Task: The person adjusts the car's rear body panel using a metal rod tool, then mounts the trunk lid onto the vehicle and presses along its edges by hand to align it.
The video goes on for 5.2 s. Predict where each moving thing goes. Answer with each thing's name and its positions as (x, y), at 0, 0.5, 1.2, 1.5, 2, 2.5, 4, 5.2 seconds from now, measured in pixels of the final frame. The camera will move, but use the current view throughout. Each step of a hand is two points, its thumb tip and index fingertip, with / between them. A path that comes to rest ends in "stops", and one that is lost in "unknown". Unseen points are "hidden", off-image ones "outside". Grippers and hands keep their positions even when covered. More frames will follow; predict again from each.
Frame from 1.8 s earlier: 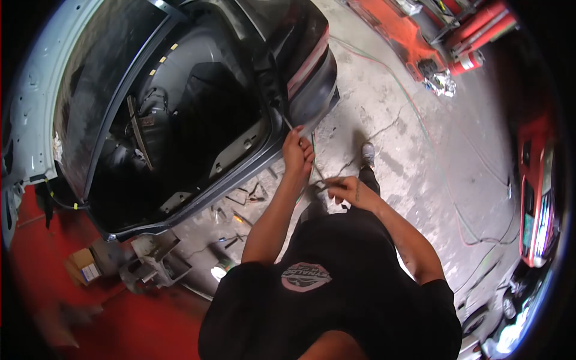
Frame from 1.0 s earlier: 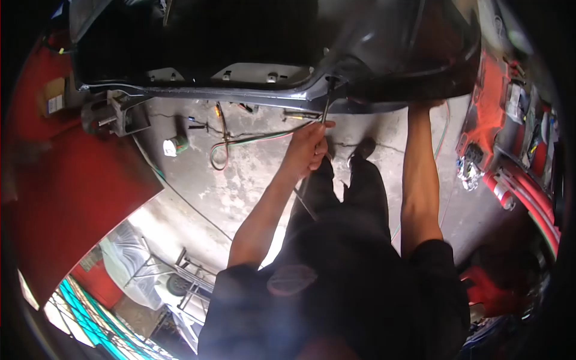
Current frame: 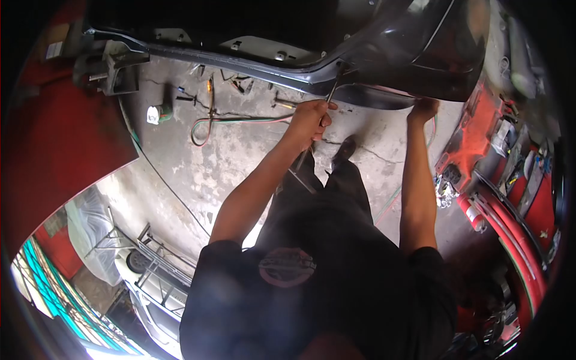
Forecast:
metal T-handle socket wrench: (318, 121) (319, 126) (303, 118) (295, 121) (294, 126) (319, 128) (313, 129) (312, 134)
left hand: (326, 105)/(335, 111) (317, 102)/(322, 103) (282, 150)/(285, 155) (281, 152)/(278, 160) (279, 145)/(282, 154) (292, 160)/(310, 151) (300, 172)/(289, 156) (281, 176)/(294, 161)
right hand: (429, 93)/(425, 86) (306, 145)/(303, 148) (386, 114)/(381, 112) (447, 100)/(446, 96) (432, 91)/(435, 84) (440, 85)/(437, 73) (432, 75)/(424, 67) (430, 77)/(422, 70)

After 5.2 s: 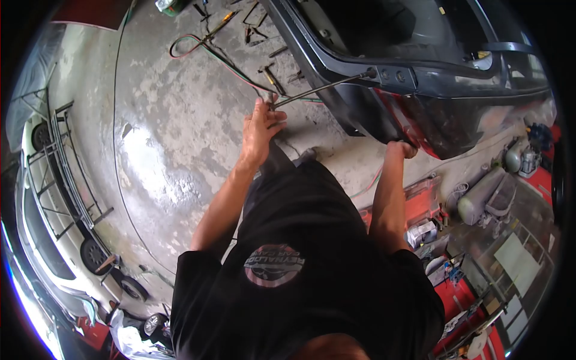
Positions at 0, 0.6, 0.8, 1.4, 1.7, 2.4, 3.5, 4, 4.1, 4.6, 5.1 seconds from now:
metal T-handle socket wrench: (315, 91) (314, 87) (316, 85) (316, 87) (318, 89) (312, 90) (284, 91) (196, 121) (196, 131) (187, 147) (174, 147)
left hand: (261, 101)/(277, 102) (267, 99)/(271, 94) (269, 96)/(278, 98) (276, 103)/(280, 107) (279, 103)/(283, 110) (278, 105)/(279, 105) (249, 109)/(252, 110) (183, 141)/(186, 144) (183, 150)/(187, 154) (177, 164)/(180, 167) (165, 165)/(168, 168)
right hand: (416, 135)/(412, 128) (416, 135)/(412, 127) (416, 135)/(411, 128) (416, 137)/(412, 129) (418, 138)/(413, 131) (419, 141)/(415, 132) (397, 145)/(394, 143) (323, 52)/(333, 50) (323, 50)/(334, 50) (295, 17)/(304, 12) (281, 2)/outside

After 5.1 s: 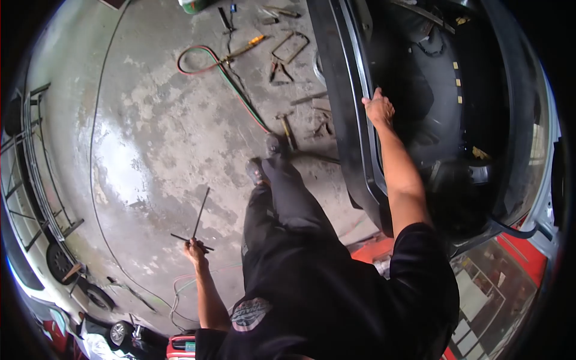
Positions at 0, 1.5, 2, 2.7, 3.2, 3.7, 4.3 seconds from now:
metal T-handle socket wrench: (200, 216) (140, 50) (142, 8) outside outside outside outside
left hand: (191, 237)/(195, 240) (117, 60)/(118, 64) (121, 12)/(119, 17) outside outside outside outside
right hand: (364, 99)/(378, 94) (343, 20)/(355, 10) (328, 18)/(337, 7) outside outside outside outside

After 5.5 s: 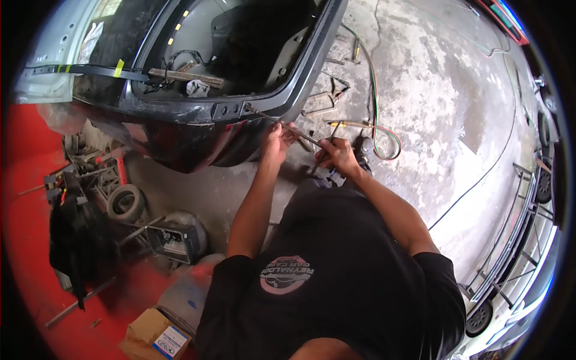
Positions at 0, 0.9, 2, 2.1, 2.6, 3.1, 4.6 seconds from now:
left hand: (279, 123)/(284, 122) (284, 121)/(288, 120) (282, 116)/(283, 117) (282, 116)/(282, 117) (281, 113)/(282, 115) (280, 115)/(282, 116) (251, 126)/(256, 130)
right hand: (323, 140)/(319, 147) (330, 132)/(323, 142) (335, 138)/(343, 117) (335, 148)/(333, 125) (332, 123)/(328, 139) (335, 145)/(327, 127) (331, 128)/(327, 137)

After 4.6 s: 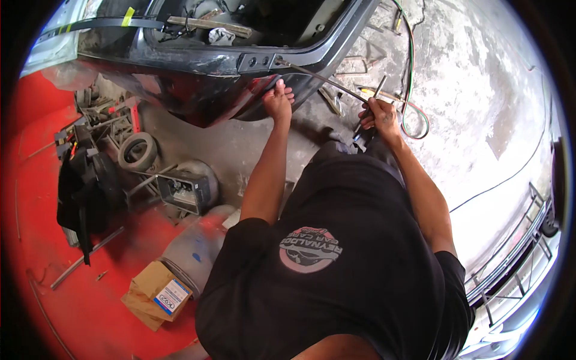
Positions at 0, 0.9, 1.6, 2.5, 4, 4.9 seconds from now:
metal T-handle socket wrench: (329, 83) (330, 80) (330, 83) (325, 80) (424, 202) (435, 150)
white Toyota trunk lid: (56, 34) (56, 34) (56, 34) (56, 34) hidden outside
left hand: (280, 82)/(285, 86) (299, 73)/(298, 80) (312, 72)/(305, 79) (326, 78)/(329, 79) unknown
right hand: (371, 98)/(364, 107) (373, 96)/(379, 87) (372, 100)/(377, 91) (363, 106)/(357, 92) (427, 208)/(424, 208) (439, 164)/(439, 163)

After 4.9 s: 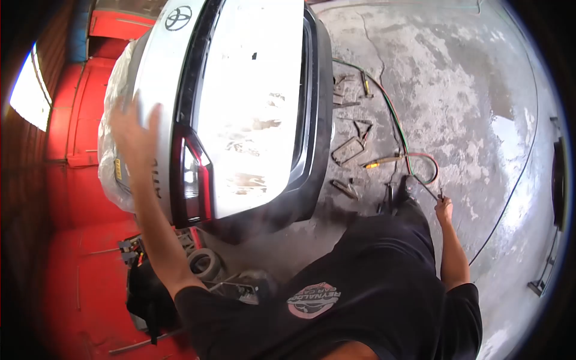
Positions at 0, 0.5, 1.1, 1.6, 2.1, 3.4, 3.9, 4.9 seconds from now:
metal T-handle socket wrench: (429, 190) (452, 188) (446, 193) (445, 191) (439, 205) (400, 195) (402, 195) (404, 193)
white Toyota trunk lid: (220, 108) (246, 101) (252, 105) (249, 102) (254, 89) (236, 90) (229, 93) (250, 88)
left hand: (155, 105)/(132, 91) (206, 93)/(182, 85) (250, 109)/(225, 96) (251, 110)/(225, 97) (252, 95)/(227, 79) (252, 76)/(233, 71) (249, 78)/(231, 73) (252, 78)/(233, 67)
right hand: (438, 200)/(439, 199) (457, 201)/(457, 197) (452, 204)/(451, 202) (448, 205)/(448, 203) (440, 218)/(440, 215) (406, 209)/(405, 204) (406, 208)/(405, 204) (404, 204)/(404, 207)

